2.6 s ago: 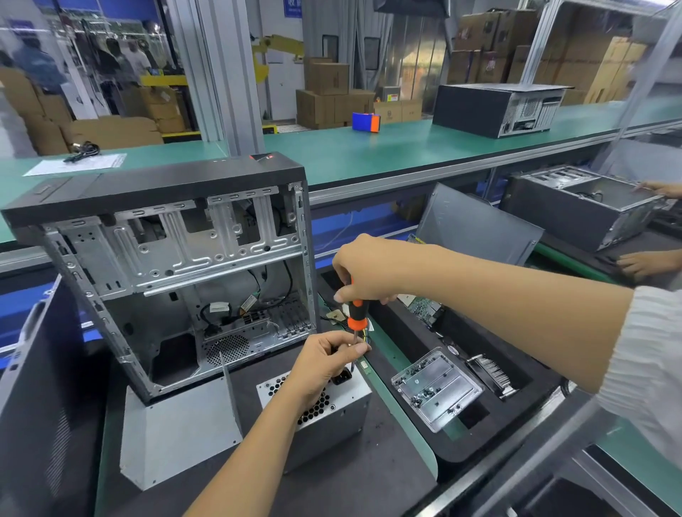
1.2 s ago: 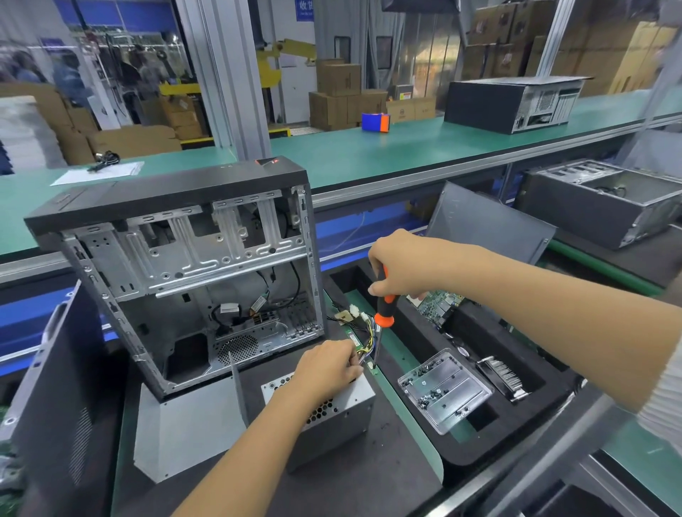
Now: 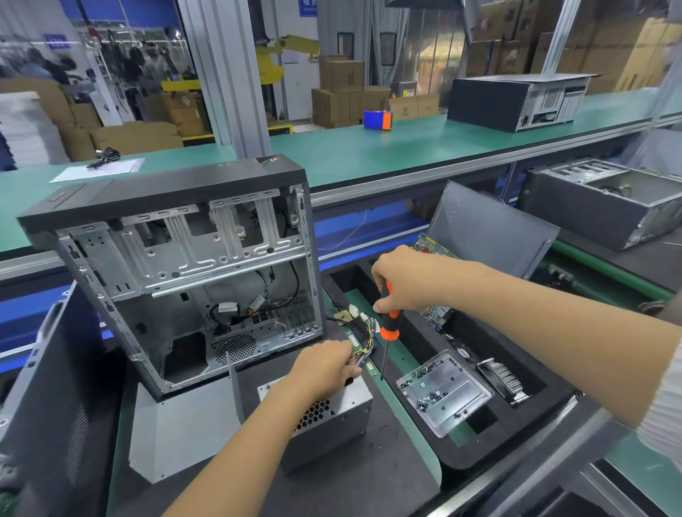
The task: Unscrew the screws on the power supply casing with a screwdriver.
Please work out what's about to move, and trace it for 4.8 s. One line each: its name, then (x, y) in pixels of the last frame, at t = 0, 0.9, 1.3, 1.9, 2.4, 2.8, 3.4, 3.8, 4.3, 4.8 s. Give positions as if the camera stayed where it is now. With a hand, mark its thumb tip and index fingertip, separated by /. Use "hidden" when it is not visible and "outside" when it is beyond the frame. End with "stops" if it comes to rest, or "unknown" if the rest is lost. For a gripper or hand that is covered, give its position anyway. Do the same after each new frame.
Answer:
orange and black screwdriver: (389, 332) (387, 343) (387, 346) (388, 348) (391, 350) (390, 351) (393, 352) (391, 352) (367, 320) (300, 331)
bunch of small screws: hidden hidden hidden hidden hidden hidden hidden hidden (250, 382) (230, 443)
left hand: (360, 362)/(346, 363) (356, 367)/(356, 363) (348, 363)/(347, 359) (357, 359)/(357, 362) (353, 359)/(357, 365) (355, 360)/(352, 365) (340, 365)/(358, 359) (348, 356)/(343, 361) (247, 380)/(250, 375) (188, 504)/(205, 494)
right hand: (376, 304)/(393, 300) (376, 323)/(381, 307) (373, 325)/(382, 310) (375, 325)/(384, 312) (378, 328)/(386, 312) (377, 329)/(386, 313) (377, 331)/(388, 317) (377, 332)/(386, 317) (353, 300)/(365, 281) (291, 339)/(300, 322)

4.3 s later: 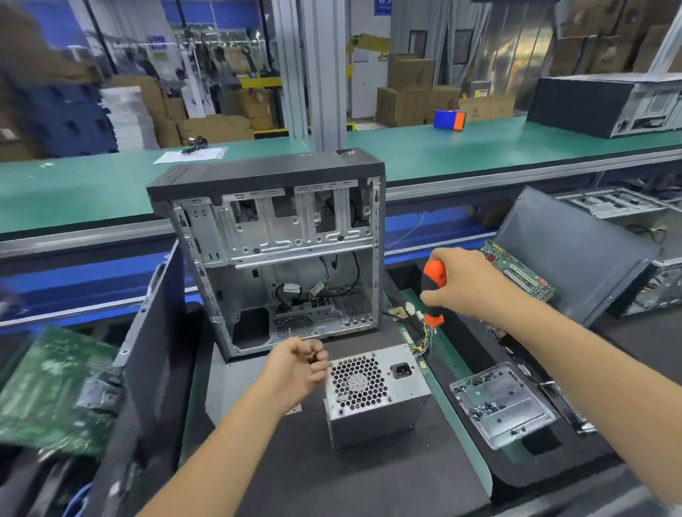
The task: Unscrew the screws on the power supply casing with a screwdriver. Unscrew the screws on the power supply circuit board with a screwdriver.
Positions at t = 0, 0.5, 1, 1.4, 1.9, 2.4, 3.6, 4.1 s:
orange and black screwdriver: (434, 314) (369, 315) (371, 316) (375, 313) (375, 321) (370, 348) (442, 358) (411, 378)
metal power supply unit with circuit board and wires: (374, 395) (374, 395) (374, 395) (374, 395) (374, 395) (371, 397) (342, 388) (342, 387)
bunch of small screws: (313, 357) (288, 411) (264, 461) hidden hidden hidden hidden hidden
left hand: (311, 355)/(315, 350) (247, 457)/(262, 451) (250, 468)/(271, 455) (264, 474)/(288, 462) (279, 475)/(291, 453) (319, 374)/(329, 399) (346, 401)/(340, 410) (333, 383)/(331, 397)
right hand: (423, 294)/(436, 276) (358, 322)/(370, 306) (362, 328)/(372, 312) (362, 325)/(372, 308) (369, 337)/(379, 325) (361, 376)/(357, 360) (394, 376)/(394, 382) (378, 396)/(372, 394)

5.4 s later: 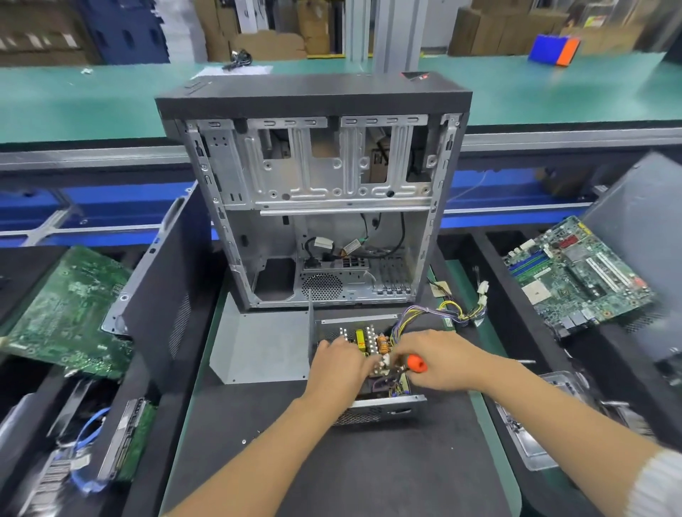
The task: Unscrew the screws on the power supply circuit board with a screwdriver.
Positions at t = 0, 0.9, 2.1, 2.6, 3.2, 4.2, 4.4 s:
orange and black screwdriver: (437, 364) (376, 293) (328, 326) (320, 335) (322, 340) stops
metal power supply unit with circuit board and wires: (370, 373) (366, 397) stops
small black cooling fan: hidden (279, 316) (260, 334) stops
left hand: (376, 351)/(351, 368) (271, 326)/(263, 332) (300, 341)/(332, 323) (319, 348)/(330, 337) (319, 350)/(333, 342) stops
right hand: (409, 371)/(388, 365) (306, 304)/(291, 296) (318, 304)/(322, 297) (312, 315)/(313, 306) (314, 321)/(316, 311) (311, 322)/(313, 311) (309, 323)/(311, 314)

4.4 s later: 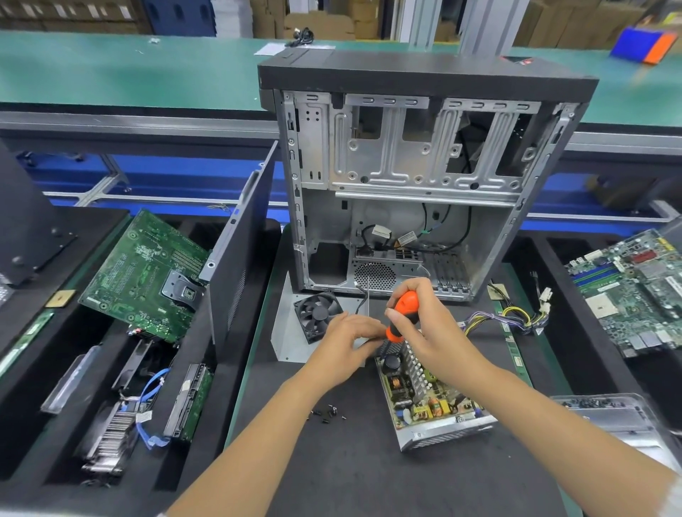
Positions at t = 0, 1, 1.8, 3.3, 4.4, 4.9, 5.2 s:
left hand: (382, 339)/(394, 333) (400, 335)/(405, 323) (410, 339)/(404, 315) (411, 336)/(420, 324) (410, 340)/(418, 318) (409, 344)/(410, 337) (411, 346)/(414, 325)
right hand: (386, 311)/(392, 302) (404, 294)/(404, 288) (403, 324)/(376, 303) (401, 316)/(400, 302) (385, 300)/(405, 287) (423, 319)/(400, 332) (390, 322)/(413, 295)

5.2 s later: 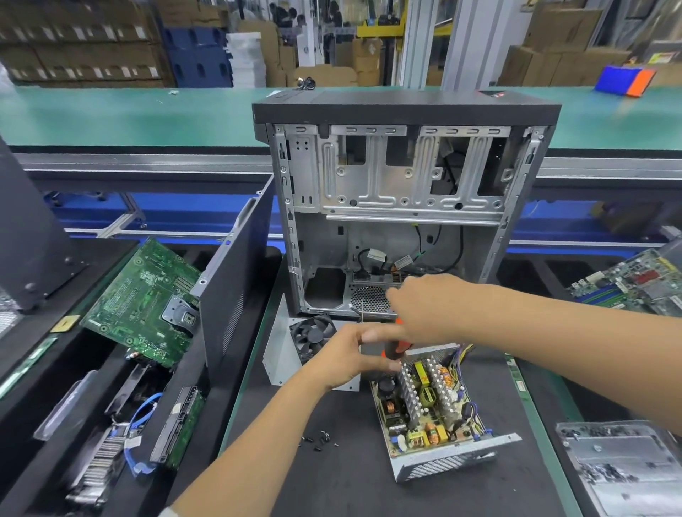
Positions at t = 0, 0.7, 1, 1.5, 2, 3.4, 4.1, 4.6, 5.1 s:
left hand: (401, 366)/(405, 344) (400, 364)/(407, 347) (388, 366)/(393, 353) (396, 365)/(406, 341) (391, 361)/(399, 346) (398, 366)/(404, 339) (400, 361)/(405, 344) (397, 362)/(402, 344) (376, 364)/(381, 336)
right hand: (377, 338)/(401, 312) (365, 346)/(397, 315) (373, 343)/(376, 333) (379, 341)/(395, 321) (405, 336)/(369, 332) (379, 340)/(395, 321) (393, 340)/(376, 325) (381, 359)/(367, 322) (376, 327)/(384, 314)

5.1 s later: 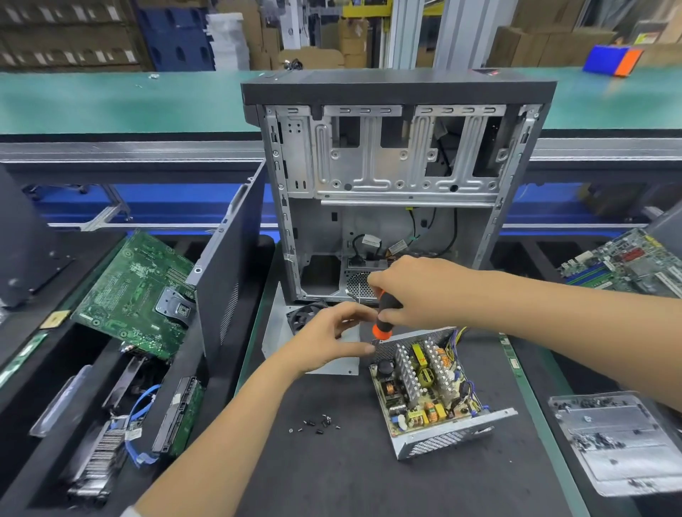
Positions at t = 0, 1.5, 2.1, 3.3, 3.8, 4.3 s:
orange and black screwdriver: (383, 329) (423, 331) (419, 351) (413, 383) (409, 383) (406, 395)
left hand: (375, 347)/(379, 319) (359, 379)/(365, 376) (363, 363)/(364, 361) (378, 403)/(380, 402) (392, 408)/(392, 401) (400, 412)/(403, 404)
right hand: (375, 310)/(382, 297) (415, 309)/(426, 297) (413, 331)/(423, 317) (409, 369)/(420, 350) (409, 372)/(422, 352) (384, 381)/(412, 354)

